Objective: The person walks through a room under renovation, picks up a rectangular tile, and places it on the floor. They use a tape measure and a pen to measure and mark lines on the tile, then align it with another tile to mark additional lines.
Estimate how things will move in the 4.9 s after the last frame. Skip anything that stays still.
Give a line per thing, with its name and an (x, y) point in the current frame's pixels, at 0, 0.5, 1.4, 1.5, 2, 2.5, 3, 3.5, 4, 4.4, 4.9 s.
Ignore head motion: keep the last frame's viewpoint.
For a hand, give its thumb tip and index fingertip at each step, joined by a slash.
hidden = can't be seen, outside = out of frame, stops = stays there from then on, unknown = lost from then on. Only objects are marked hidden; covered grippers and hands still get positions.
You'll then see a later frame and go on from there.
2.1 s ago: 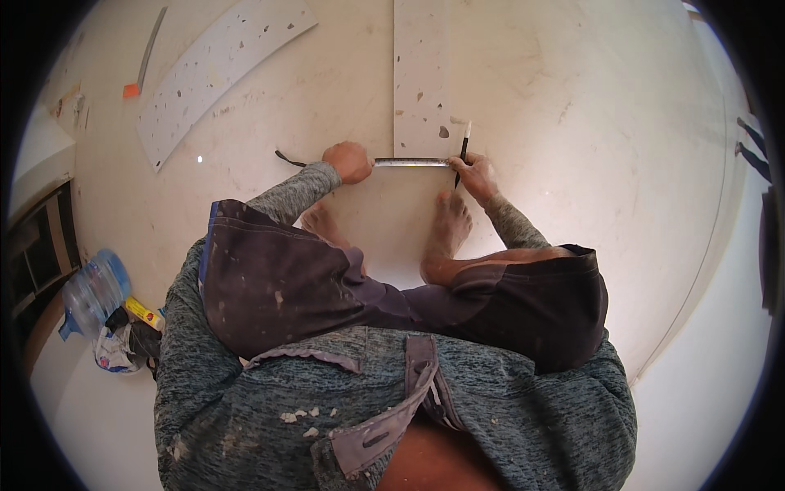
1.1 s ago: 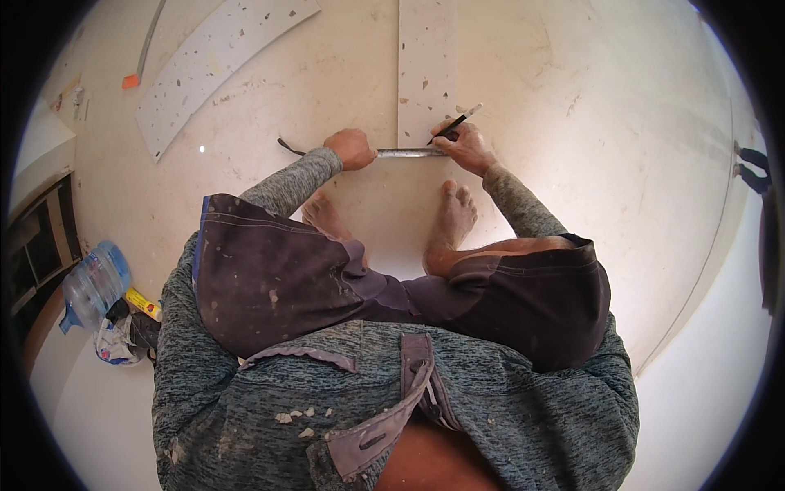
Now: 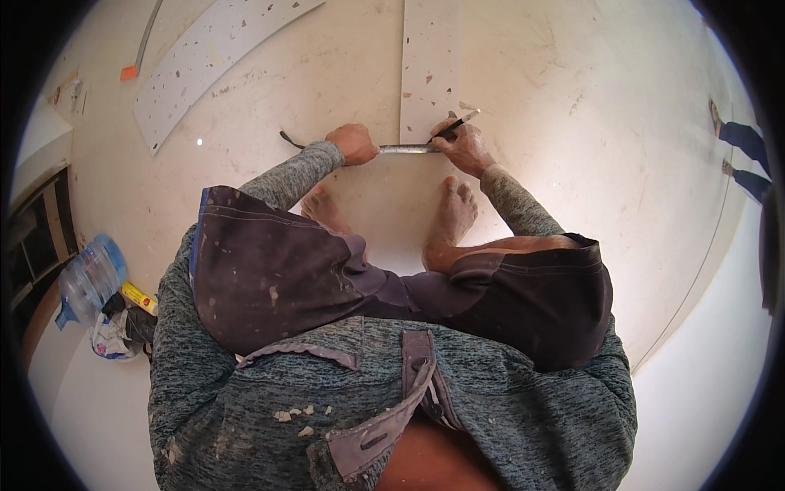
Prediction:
tape measure with black strap: (375, 150) (376, 150) (374, 156) (373, 156) (370, 153) (371, 147) (376, 146) (375, 145) (379, 131) (385, 112) (381, 165)
black pen with white cap: (454, 126) (454, 127) (453, 127) (453, 128) (465, 120) (476, 114) (478, 115) (482, 115) (491, 99) (479, 83) (478, 137)
left hand: (378, 150)/(355, 148) (378, 150)/(355, 148) (376, 156)/(356, 156) (375, 155)/(356, 156) (372, 154)/(355, 152) (373, 149)/(356, 146) (376, 149)/(360, 143) (373, 147)/(359, 141) (383, 131)/(370, 130) (403, 90)/(402, 102) (401, 147)/(394, 158)
right hand: (438, 140)/(436, 134) (437, 139)/(436, 133) (439, 141)/(437, 135) (438, 141)/(437, 135) (447, 130)/(446, 125) (454, 125)/(452, 120) (456, 125)/(454, 121) (459, 125)/(456, 121) (471, 100)/(466, 101) (465, 84)/(460, 91) (464, 138)/(458, 142)

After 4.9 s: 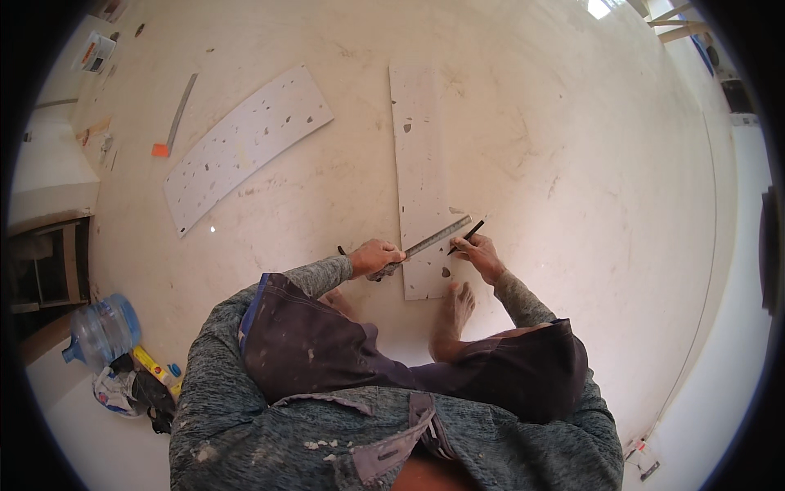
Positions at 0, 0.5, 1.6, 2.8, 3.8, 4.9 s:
tape measure with black strap: (385, 268) (351, 85) (364, 76) stops
black pen with white cap: (469, 234) (499, 188) (456, 52) (434, 60) (434, 59) (448, 58)
left hand: (402, 251)/(396, 261) (358, 88)/(344, 88) (363, 79)/(356, 79) (368, 83)/(359, 89) stops
right hand: (456, 238)/(451, 242) (485, 192)/(482, 198) (439, 58)/(440, 67) (418, 68)/(419, 69) (419, 66)/(419, 66) (429, 63)/(430, 63)

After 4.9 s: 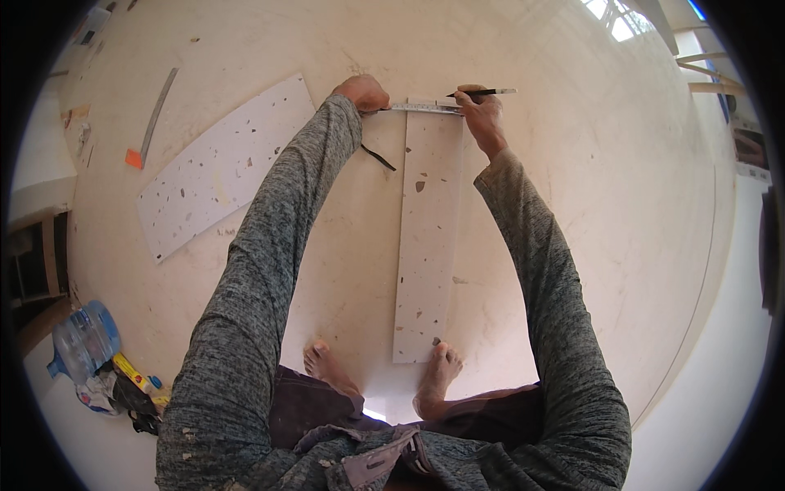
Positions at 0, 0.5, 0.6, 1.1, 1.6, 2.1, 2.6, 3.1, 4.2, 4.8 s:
tape measure with black strap: (374, 109) (351, 119) (346, 147) (249, 273) (230, 297) (214, 318) stops
black pen with white cap: (481, 92) (511, 130) (509, 139) (440, 179) (359, 137) (360, 132) (352, 134) (360, 72) (439, 298) (445, 286)
wide speckled tile: (222, 163) (222, 163) (222, 163) (222, 163) (222, 163) (234, 167) (226, 163) (223, 148) (315, 208) (340, 210)
left hand: (386, 106)/(370, 108) (383, 118)/(359, 116) (376, 146)/(353, 140) (273, 264)/(261, 254) (196, 240)/(177, 243) (231, 166)/(204, 130) (227, 145)/(203, 122) (181, 104)/(178, 128) (280, 141)/(286, 155) (289, 181)/(293, 201)
right hand: (458, 94)/(458, 93) (501, 122)/(491, 130) (499, 132)/(489, 143) (427, 182)/(428, 196) (349, 145)/(356, 159) (350, 137)/(349, 150) (342, 140)/(335, 149) (342, 79)/(338, 98) (439, 315)/(443, 305) (436, 303)/(445, 296)

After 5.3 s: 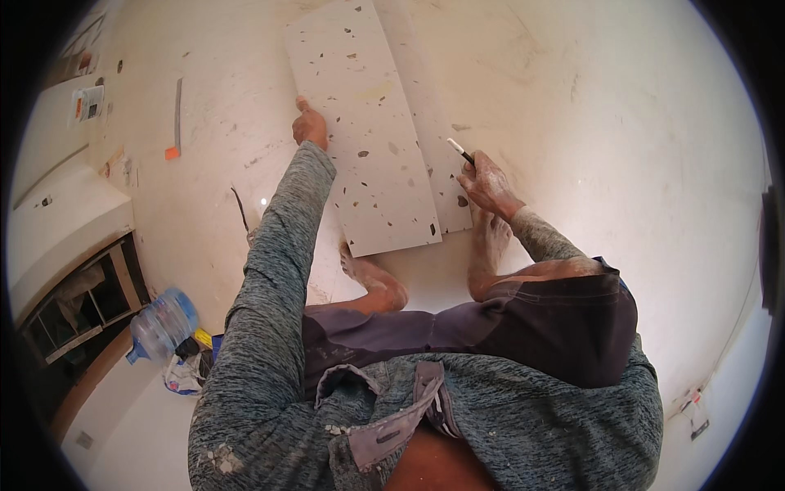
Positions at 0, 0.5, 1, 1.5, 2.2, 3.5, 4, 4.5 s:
right hand: (464, 176)/(474, 168) (463, 177)/(473, 168) (463, 176)/(472, 168) (462, 178)/(472, 171) (456, 182)/(471, 174) (445, 194)/(466, 176) stops

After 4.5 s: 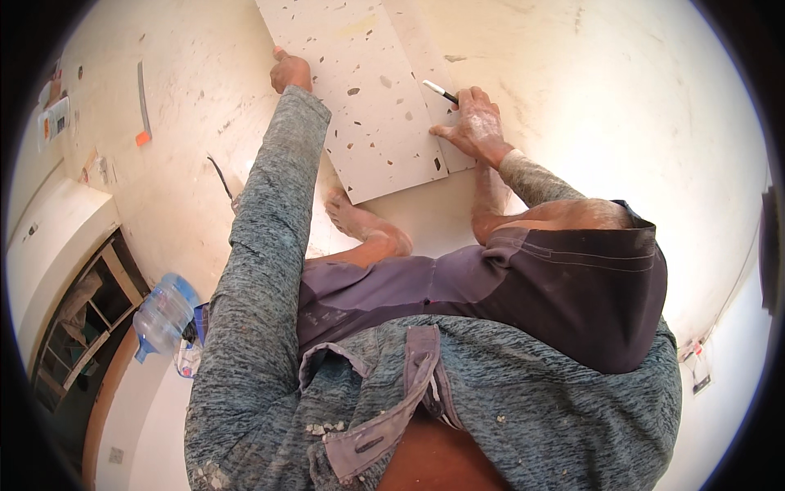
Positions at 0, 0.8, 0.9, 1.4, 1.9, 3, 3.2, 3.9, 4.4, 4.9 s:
black pen with white cap: (449, 97) (450, 95) (448, 94) (449, 96) (447, 97) (445, 95) (445, 95) (448, 96) outside outside
left hand: (274, 49)/(290, 75) (275, 47)/(289, 73) (276, 48)/(289, 73) (302, 39)/(296, 70) (310, 44)/(288, 73) (302, 50)/(283, 74) (315, 43)/(279, 52) (399, 53)/(362, 15) (400, 60)/(363, 19) (402, 63)/(366, 22)
right hand: (435, 130)/(456, 109) (437, 130)/(458, 107) (435, 129)/(457, 106) (438, 130)/(457, 107) (437, 132)/(458, 109) (435, 131)/(455, 109) (436, 132)/(456, 110) (436, 123)/(460, 108) outside outside

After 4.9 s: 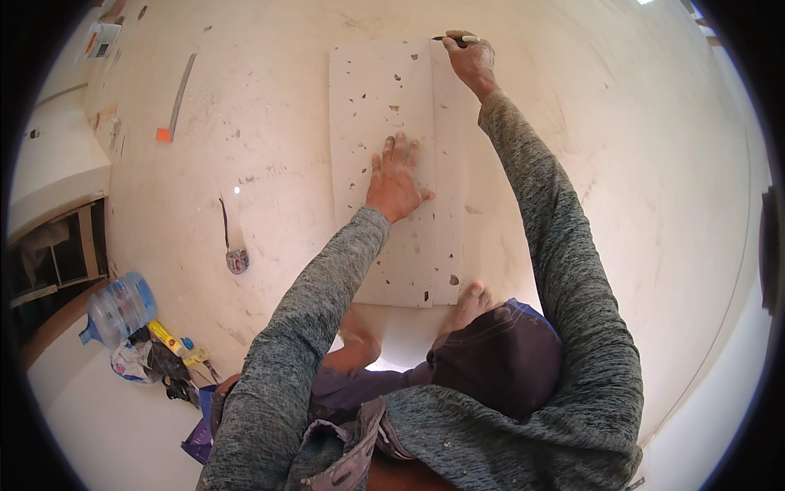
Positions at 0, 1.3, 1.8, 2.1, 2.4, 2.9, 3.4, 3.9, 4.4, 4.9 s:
black pen with white cap: (457, 39) (459, 87) (463, 161) (461, 219) (458, 256) (456, 301) (454, 308) (454, 283) (461, 209) (489, 207)
left hand: (429, 194)/(415, 142) (430, 191)/(415, 141) (429, 189)/(414, 139) (430, 186)/(414, 137) (429, 184)/(413, 135) (430, 183)/(415, 134) (430, 186)/(409, 138) (431, 184)/(415, 135) (430, 184)/(414, 134) (441, 180)/(410, 135)
right hand: (447, 40)/(448, 36) (450, 89)/(449, 83) (453, 163)/(453, 154) (452, 220)/(452, 211) (451, 258)/(450, 248) (448, 302)/(448, 295) (447, 314)/(447, 307) (446, 290)/(445, 283) (452, 215)/(452, 210) (481, 200)/(478, 209)

